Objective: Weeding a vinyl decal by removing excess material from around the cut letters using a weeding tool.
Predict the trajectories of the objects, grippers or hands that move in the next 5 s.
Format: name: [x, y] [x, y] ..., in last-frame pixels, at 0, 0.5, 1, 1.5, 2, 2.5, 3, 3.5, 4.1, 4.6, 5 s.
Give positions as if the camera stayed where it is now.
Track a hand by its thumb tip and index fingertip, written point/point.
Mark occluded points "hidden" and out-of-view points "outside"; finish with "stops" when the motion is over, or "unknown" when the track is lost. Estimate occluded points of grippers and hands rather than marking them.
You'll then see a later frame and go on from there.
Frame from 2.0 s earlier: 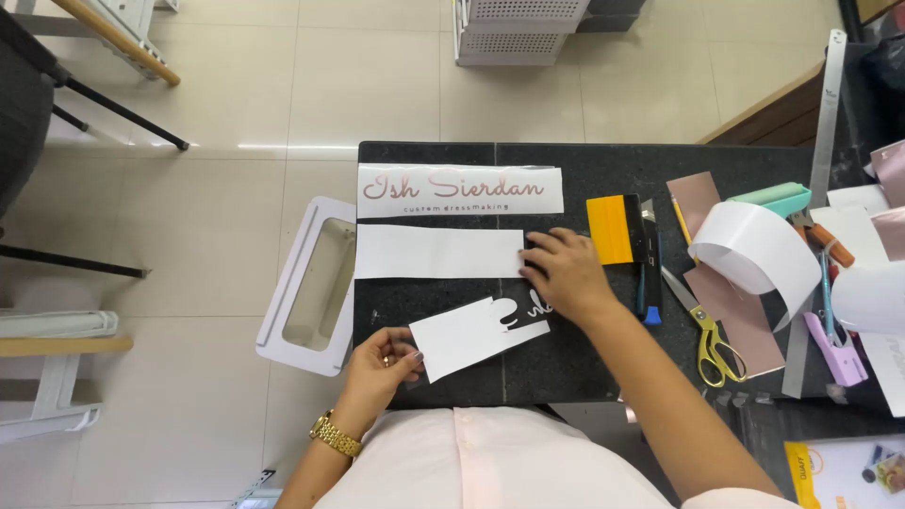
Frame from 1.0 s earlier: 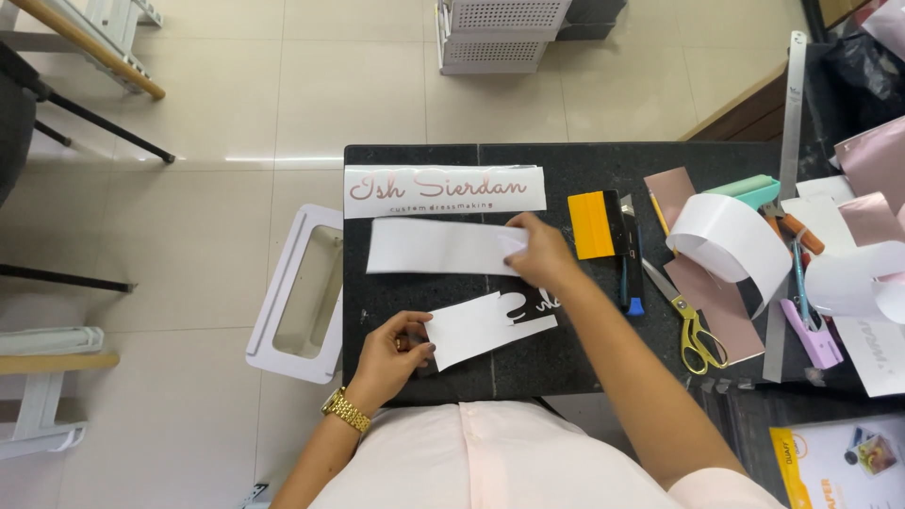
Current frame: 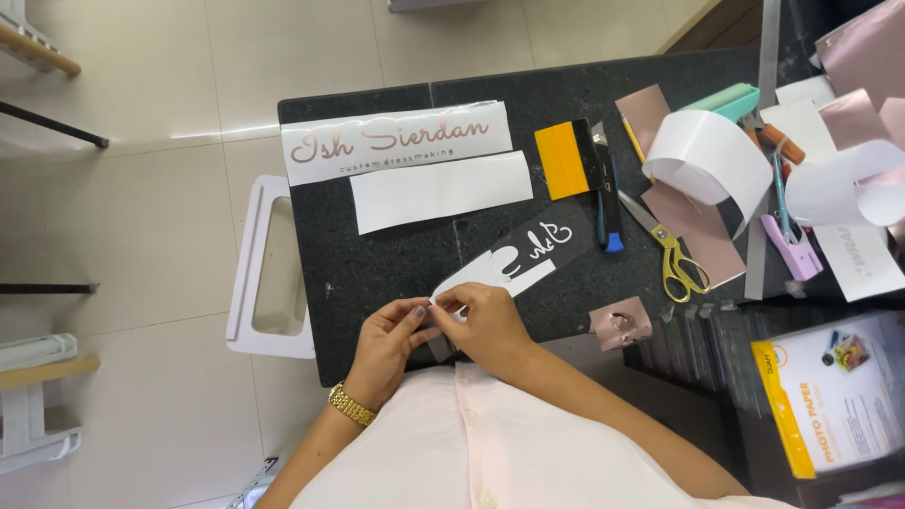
left hand: [428, 309]/[433, 297] [439, 320]/[441, 316] [444, 328]/[446, 327] [434, 321]/[436, 322] [426, 317]/[426, 311] [425, 309]/[443, 297] [442, 331]/[438, 298] [445, 331]/[440, 297] [450, 323]/[439, 300] [454, 319]/[443, 297] [450, 311]/[433, 305]
right hand: [430, 308]/[437, 303] [443, 322]/[441, 322] [453, 325]/[451, 324] [480, 310]/[476, 315] [488, 301]/[486, 306] [477, 308]/[480, 298] [471, 304]/[473, 304] [464, 315]/[469, 303] [459, 318]/[465, 306] [477, 311]/[483, 296] [482, 304]/[486, 286]

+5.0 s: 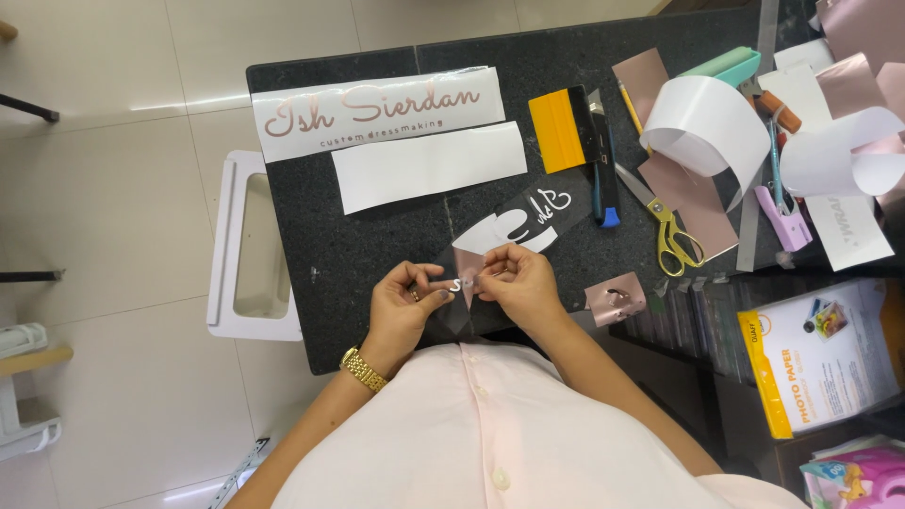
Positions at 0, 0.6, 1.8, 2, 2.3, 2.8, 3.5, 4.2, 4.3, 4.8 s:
clear decal sheet with cut lettering: [498, 238] [492, 226] [496, 232] [494, 232] [494, 231] [495, 233] [493, 242] [484, 222] [483, 223] [483, 230]
rose gold excess vinyl piece: [474, 256] [468, 254] [476, 258] [474, 258] [477, 257] [484, 252] [493, 254] [464, 234] stops
left hand: [446, 294]/[428, 288] [450, 292]/[436, 265] [458, 298]/[447, 241] [455, 298]/[450, 241] [454, 297]/[453, 243] [449, 295]/[450, 239] [448, 305]/[455, 239] [406, 294]/[444, 233] [473, 297]/[445, 241] [451, 283]/[447, 261]
right hand: [478, 284]/[482, 266] [470, 287]/[479, 239] [479, 258]/[475, 247] [479, 252]/[478, 243] [490, 250]/[487, 242] [495, 240]/[494, 232] [502, 238]/[498, 230] [463, 259]/[481, 221] [459, 260]/[478, 222] [469, 260]/[472, 219]

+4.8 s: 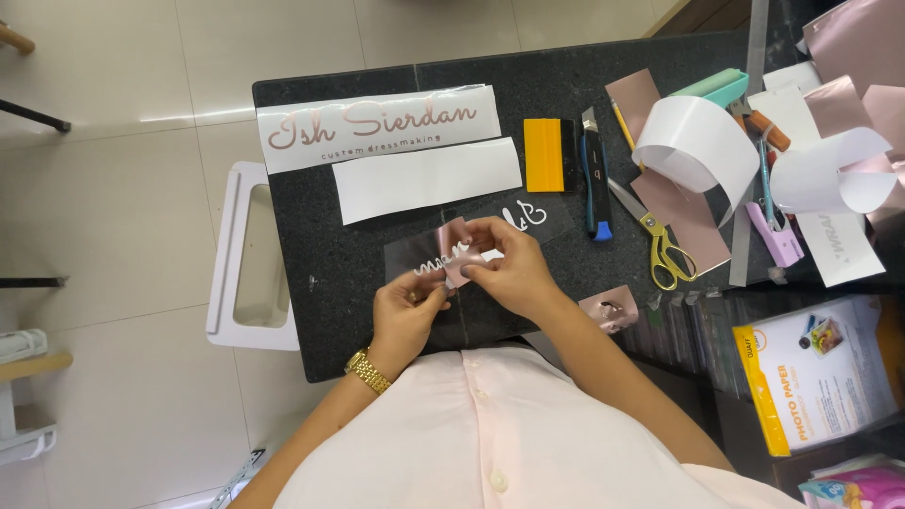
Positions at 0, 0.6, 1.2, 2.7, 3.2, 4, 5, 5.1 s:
clear decal sheet with cut lettering: [478, 242] [467, 251] [467, 266] [456, 283] [461, 283] [466, 292] stops
rose gold excess vinyl piece: [457, 250] [455, 246] [472, 243] [455, 275] [458, 289] [477, 296] [492, 283] [494, 281]
left hand: [446, 294]/[443, 271] [445, 299]/[445, 277] [444, 307]/[450, 285] [406, 261]/[397, 246] [421, 280]/[423, 283] [416, 284]/[422, 288] stops
right hand: [464, 271]/[467, 231] [465, 256]/[462, 223] [475, 223]/[477, 218] [443, 271]/[445, 270] [454, 277]/[457, 285] [496, 282]/[496, 289] [512, 263]/[511, 259] [512, 261]/[510, 256]

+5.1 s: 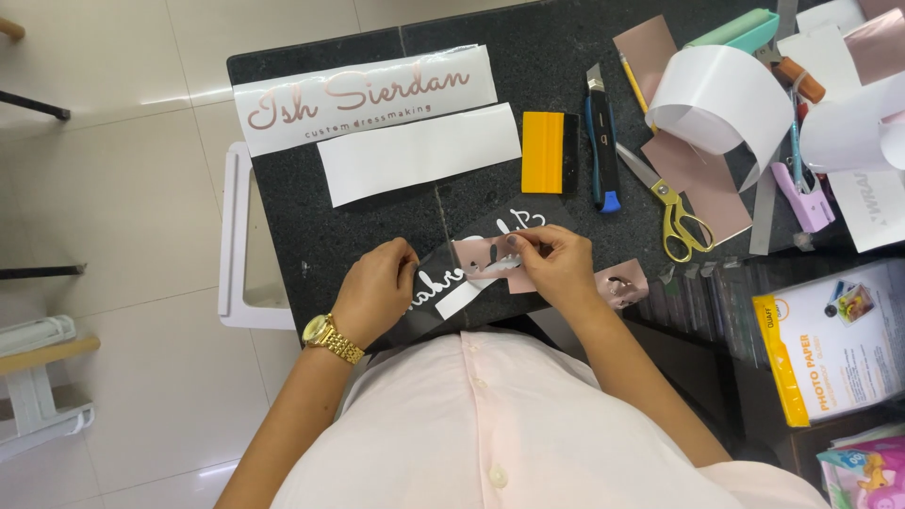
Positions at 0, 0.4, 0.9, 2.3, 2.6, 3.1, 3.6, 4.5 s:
rose gold excess vinyl piece: [495, 260] [494, 256] [497, 254] [467, 256] stops
left hand: [408, 267]/[414, 267] [405, 266]/[411, 268] [405, 266]/[411, 266] [429, 278]/[441, 266] [428, 279]/[440, 264] [427, 278]/[441, 264] [427, 279]/[440, 263] [429, 281]/[449, 260]
right hand: [513, 238]/[510, 233] [518, 235]/[519, 227] [525, 232]/[528, 223] [454, 272]/[460, 250] [468, 254]/[472, 252] [459, 256]/[472, 248] [455, 256]/[464, 249] [463, 254]/[469, 250]

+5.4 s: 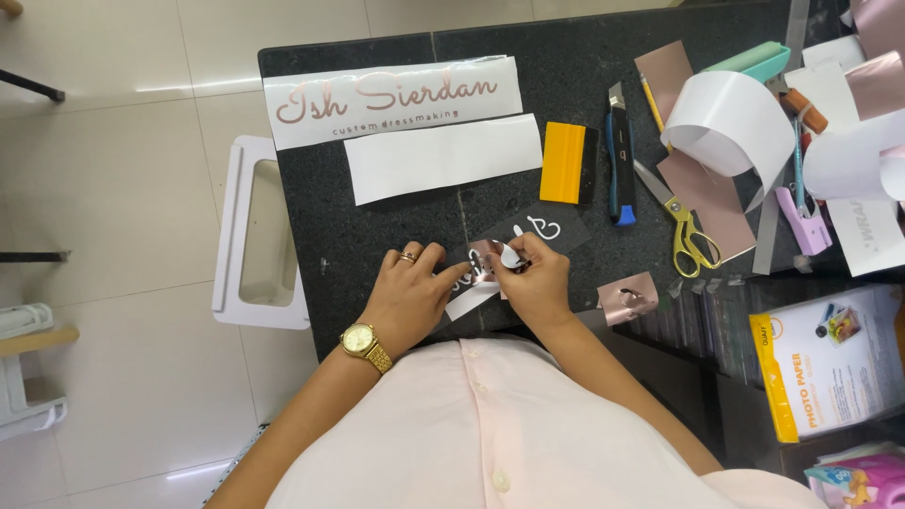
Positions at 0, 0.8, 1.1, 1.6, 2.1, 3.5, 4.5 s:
clear decal sheet with cut lettering: [470, 273] [474, 269] [476, 265] [480, 266] [476, 262] [440, 253] [428, 261]
rose gold excess vinyl piece: [498, 259] [516, 250] [522, 243] [552, 231] [667, 286] [628, 292] [628, 292]
yellow weeding pen: [653, 106] [653, 106] [653, 106] [653, 106] [653, 106] [650, 95] [751, 220]
left hand: [447, 287]/[462, 270] [445, 286]/[464, 269] [444, 285]/[462, 268] [443, 284]/[466, 267] [438, 281]/[457, 260] [423, 275]/[439, 258] [485, 247]/[467, 213]
right hand: [497, 258]/[507, 256] [514, 249]/[523, 244] [536, 235]/[535, 230] [584, 228]/[568, 209] [704, 293]/[684, 289] [653, 119]/[644, 109] [752, 162]/[732, 182]

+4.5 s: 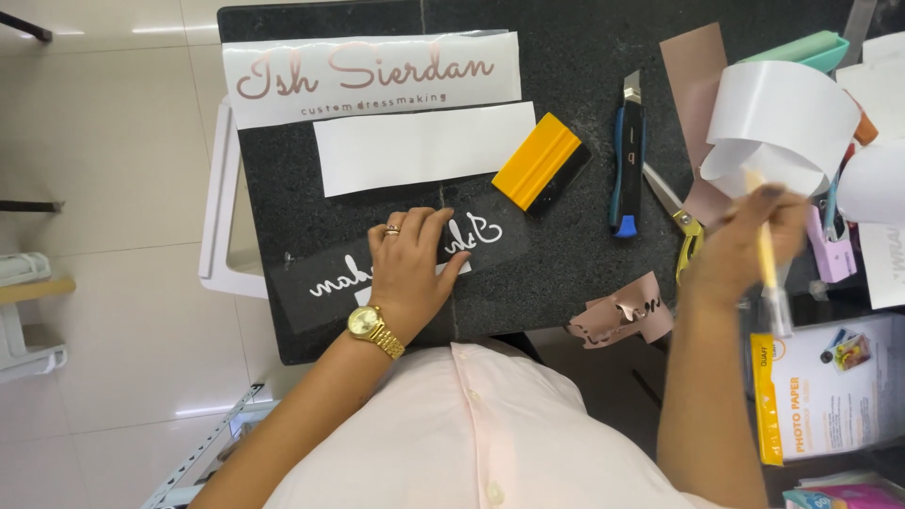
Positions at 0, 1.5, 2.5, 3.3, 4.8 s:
clear decal sheet with cut lettering: [402, 264] [389, 262] [393, 265] [392, 265] [323, 254]
yellow weeding pen: [766, 254] [527, 286] [527, 291] [527, 293] [502, 339]
left hand: [466, 253]/[449, 214] [455, 256]/[443, 222] [455, 258]/[443, 223] [455, 258]/[444, 222] [265, 208]/[238, 171]
right hand: [778, 188]/[753, 203] [466, 249]/[471, 251] [466, 251]/[471, 255] [463, 252]/[467, 257] [427, 343]/[462, 287]

